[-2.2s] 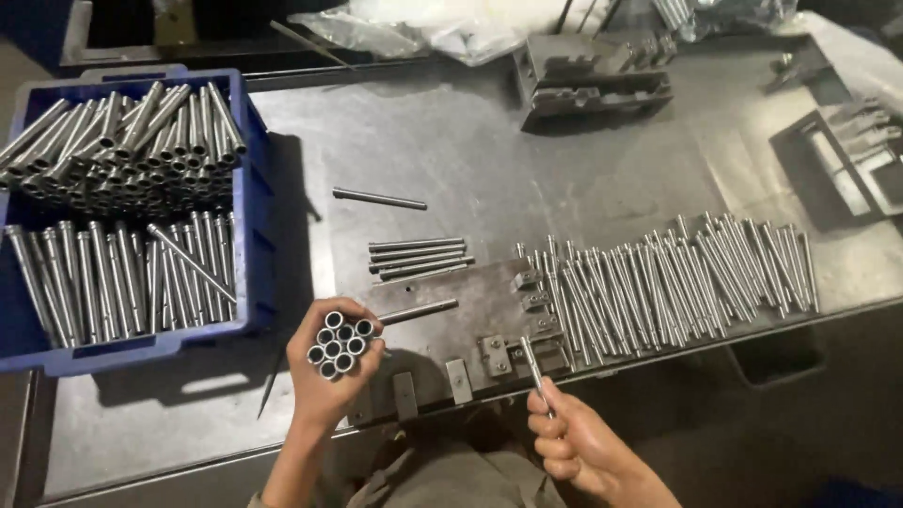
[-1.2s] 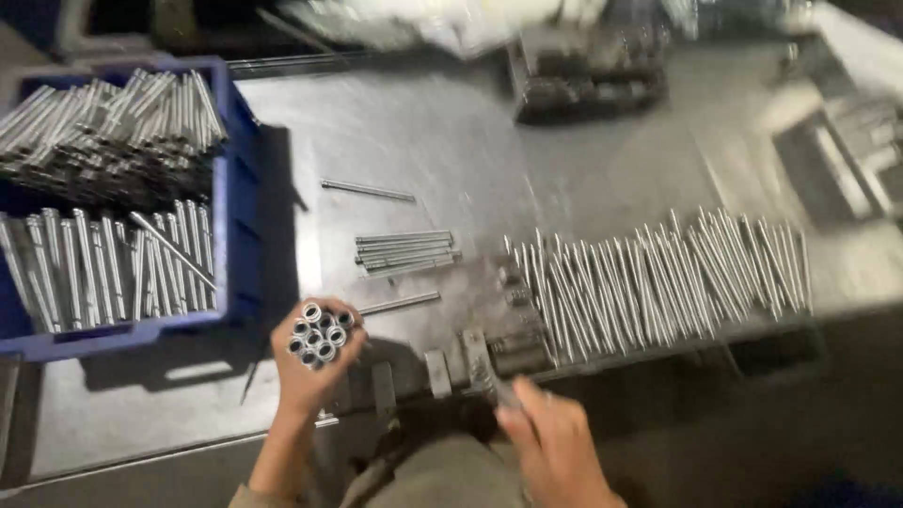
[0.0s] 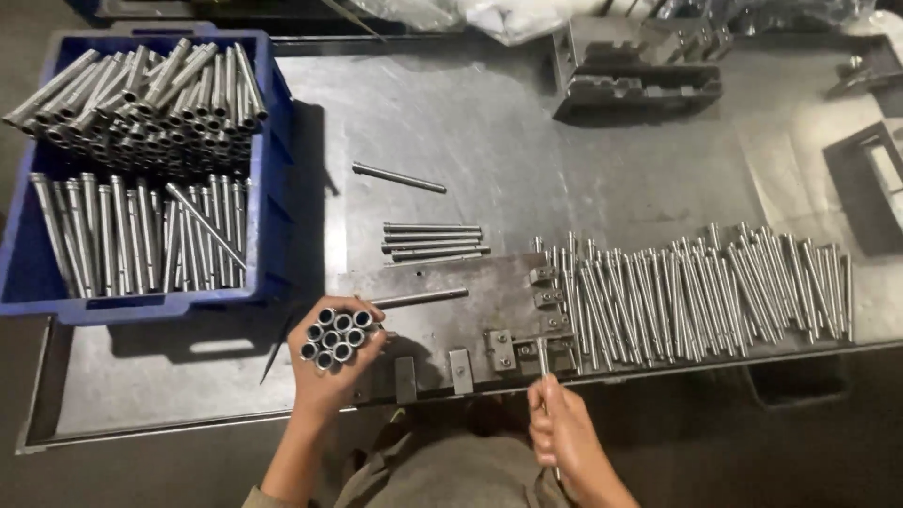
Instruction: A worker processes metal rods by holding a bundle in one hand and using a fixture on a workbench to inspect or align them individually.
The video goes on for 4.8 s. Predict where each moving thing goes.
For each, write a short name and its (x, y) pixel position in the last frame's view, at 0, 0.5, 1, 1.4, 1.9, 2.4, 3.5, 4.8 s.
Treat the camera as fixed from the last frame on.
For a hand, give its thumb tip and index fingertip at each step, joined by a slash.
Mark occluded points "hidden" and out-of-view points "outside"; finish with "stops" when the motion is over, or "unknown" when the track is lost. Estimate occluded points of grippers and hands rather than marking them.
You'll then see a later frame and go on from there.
bundle of steel tubes: (334, 339) (319, 323) (318, 320) (347, 318) (330, 307) (333, 307) (340, 323) (340, 308)
steel tube: (547, 388) (540, 379) (699, 289) hidden hidden hidden hidden hidden
steel tube: hidden hidden hidden hidden (427, 398) (444, 448) (662, 287) hidden
left hand: (381, 331)/(366, 316) (364, 314)/(352, 302) (369, 314)/(353, 300) (388, 326)/(378, 309) (374, 305)/(354, 298) (381, 307)/(362, 302) (397, 313)/(372, 307) (382, 314)/(367, 311)
right hand: (547, 374)/(533, 407) (539, 370)/(545, 412) (683, 300)/(685, 315) (459, 323)/(471, 282) (413, 401)/(403, 389) (433, 428)/(430, 421) (607, 297)/(650, 271) (393, 387)/(388, 377)

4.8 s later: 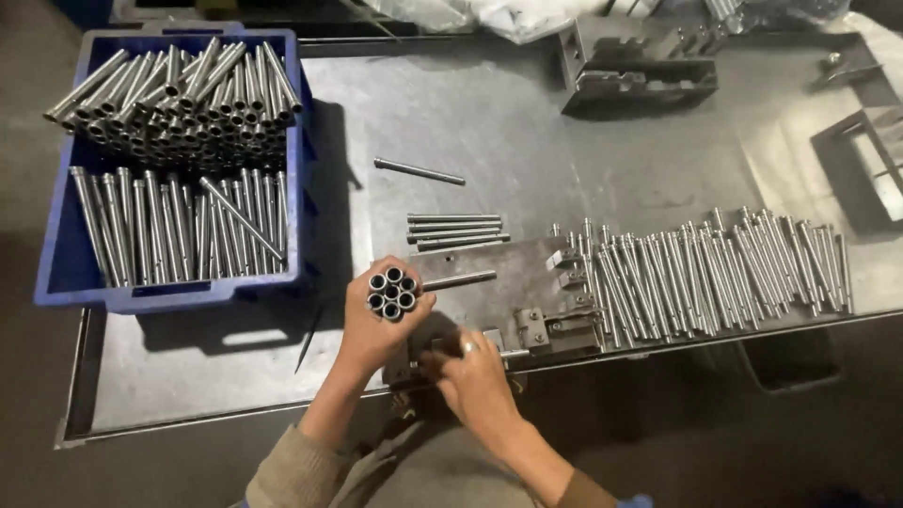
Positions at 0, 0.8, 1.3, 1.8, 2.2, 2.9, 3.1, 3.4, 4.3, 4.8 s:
bundle of steel tubes: (392, 292) (404, 302) (386, 305) (397, 305) (392, 291) (381, 290) (379, 303) (380, 299) (392, 311) (390, 317)
steel tube: (471, 358) (472, 371) (564, 391) (573, 357) (677, 283) hidden hidden hidden hidden hidden
steel tube: hidden hidden hidden hidden hidden (462, 417) (490, 358) (476, 351) (565, 370) (600, 367)
left hand: (433, 297)/(417, 295) (442, 300)/(426, 299) (425, 305)/(413, 303) (438, 305)/(424, 305) (432, 289)/(410, 280) (432, 297)/(400, 281) (427, 305)/(401, 297) (425, 302)/(400, 297) (429, 301)/(417, 298) (426, 303)/(423, 300)
right hand: (431, 376)/(425, 367) (444, 382)/(428, 369) (534, 391)/(530, 367) (577, 355)/(564, 382) (637, 298)/(671, 284) (445, 410)/(432, 401) (444, 376)/(438, 367) (432, 378)/(427, 375) (576, 372)/(582, 404) (598, 362)/(583, 386)

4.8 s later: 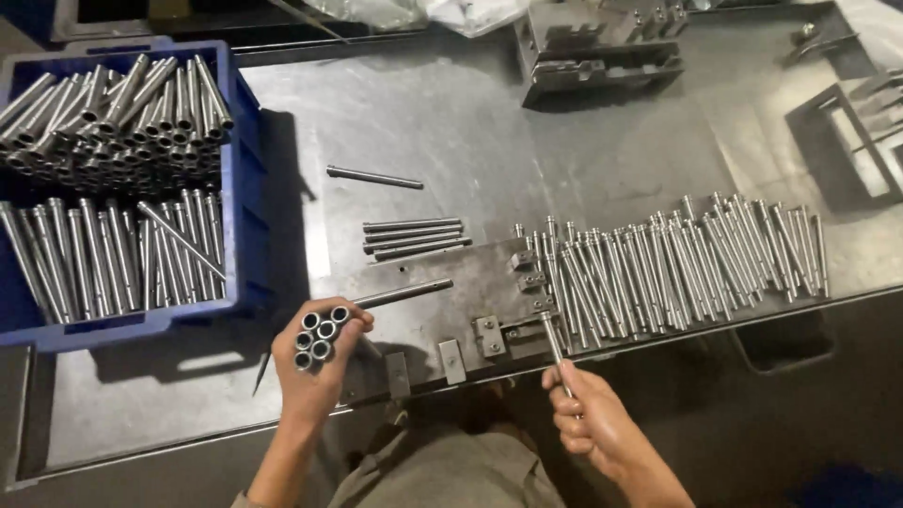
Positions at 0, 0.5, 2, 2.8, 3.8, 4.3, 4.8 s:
bundle of steel tubes: (319, 337) (321, 322) (315, 329) (324, 329) (320, 314) (312, 320) (305, 325)
steel tube: (562, 365) (642, 274) hidden hidden hidden hidden hidden
steel tube: hidden hidden (445, 445) (531, 370) hidden hidden hidden
steel tube: hidden hidden hidden hidden (411, 420) (424, 375) (432, 429)
left hand: (357, 319)/(355, 316) (364, 311)/(364, 311) (353, 311)/(347, 317) (367, 314)/(359, 321) (366, 310)/(356, 299) (343, 307)/(345, 317) (332, 309)/(335, 305)
right hand: (560, 361)/(546, 386) (609, 294)/(641, 275) (414, 432)/(405, 424) (529, 357)/(532, 391) (406, 418)/(394, 409) (391, 388)/(369, 375) (403, 421)/(402, 412)

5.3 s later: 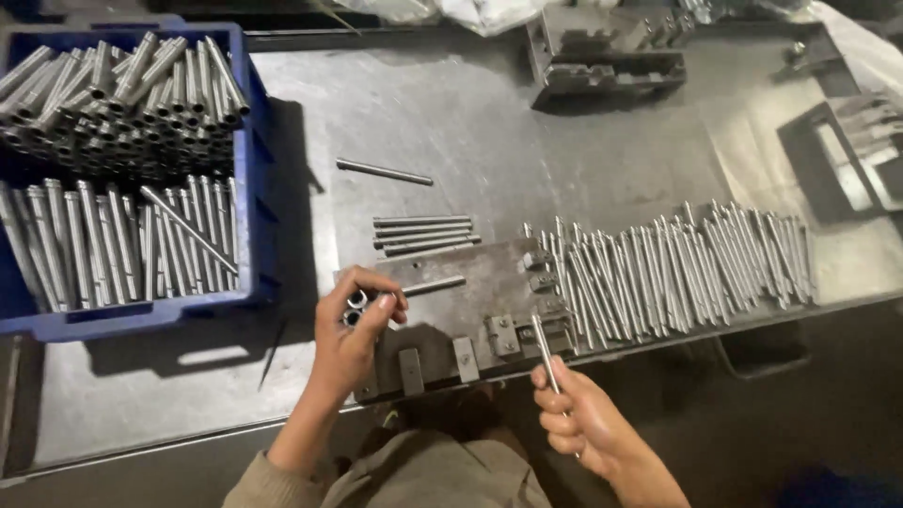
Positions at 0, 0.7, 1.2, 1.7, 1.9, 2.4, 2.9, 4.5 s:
bundle of steel tubes: (358, 305) (363, 306) (315, 327) (331, 326) (334, 320) (353, 313) (348, 309) (364, 326)
steel tube: (550, 373) (674, 255) hidden hidden hidden hidden hidden hidden
steel tube: hidden hidden (434, 417) (451, 370) (450, 357) (451, 381) (545, 371) hidden
left hand: (394, 294)/(402, 299) (398, 299)/(398, 296) (344, 296)/(360, 326) (362, 294)/(366, 322) (365, 295)/(371, 323) (383, 294)/(385, 314) (378, 292)/(385, 313) (414, 317)/(394, 308)
right hand: (552, 355)/(539, 383) (639, 269)/(681, 257) (408, 423)/(413, 411) (412, 379)/(390, 373) (420, 378)/(402, 361) (395, 397)/(400, 396) (552, 364)/(535, 387) (730, 270)/(652, 207)

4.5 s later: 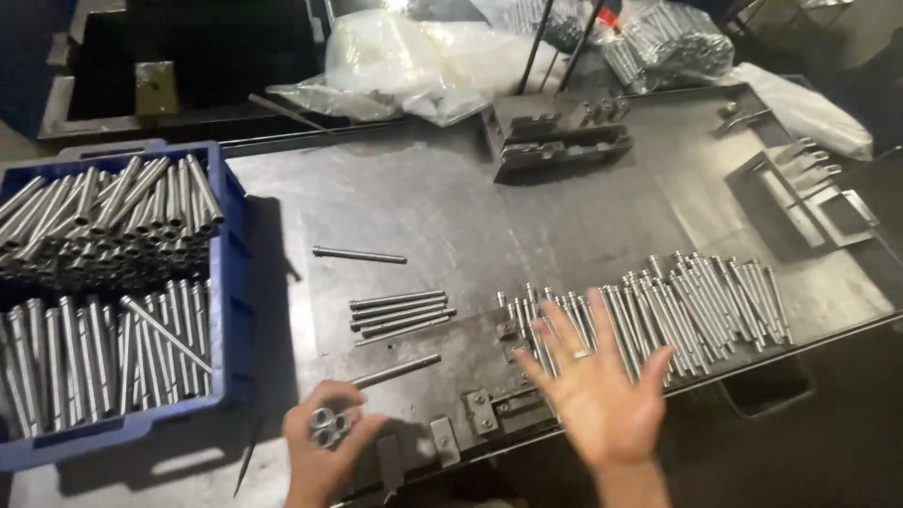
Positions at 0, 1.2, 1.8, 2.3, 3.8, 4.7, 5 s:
bundle of steel tubes: (329, 426) (287, 414) (292, 405) (307, 412) (341, 410) hidden hidden
steel tube: hidden (423, 439) (426, 431) (563, 434) hidden hidden hidden
steel tube: hidden hidden hidden hidden (378, 396) (429, 447) (419, 449)
left hand: (380, 411)/(360, 403) (317, 396)/(339, 394) (309, 388)/(337, 406) (324, 390)/(340, 415) (345, 398)/(379, 379) (321, 424)/(343, 411) (310, 422)/(337, 417)
right hand: (673, 346)/(595, 287) (378, 438)/(383, 441) (387, 465)/(371, 452) (554, 450)/(543, 460) (375, 414)/(367, 384) (404, 471)/(380, 460) (382, 472)/(369, 462)

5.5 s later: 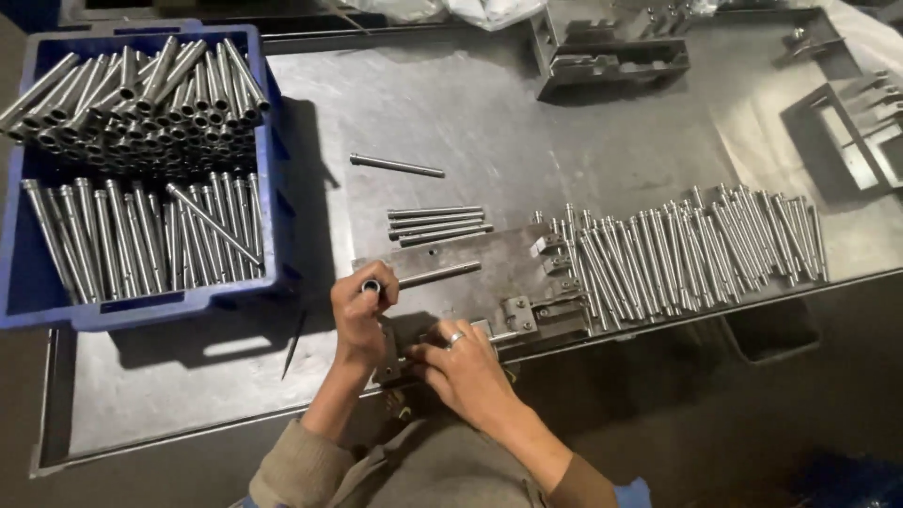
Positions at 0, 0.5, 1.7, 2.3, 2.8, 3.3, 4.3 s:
steel tube: (463, 347) (561, 334) (571, 355) (720, 236) hidden hidden hidden
steel tube: (371, 291) (377, 300) (375, 301) (360, 298) (399, 284) (462, 347) (492, 417)
left hand: (375, 285)/(390, 307) (385, 294)/(387, 322) (374, 284)/(368, 319) (359, 281)/(356, 316) (337, 302)/(381, 246) (348, 320)/(343, 286) (413, 288)/(422, 275)
right hand: (421, 368)/(410, 354) (567, 346)/(534, 333) (573, 350)/(574, 384) (698, 254)/(717, 247) (386, 298)/(382, 305) (429, 359)/(420, 345) (457, 407)/(458, 393)

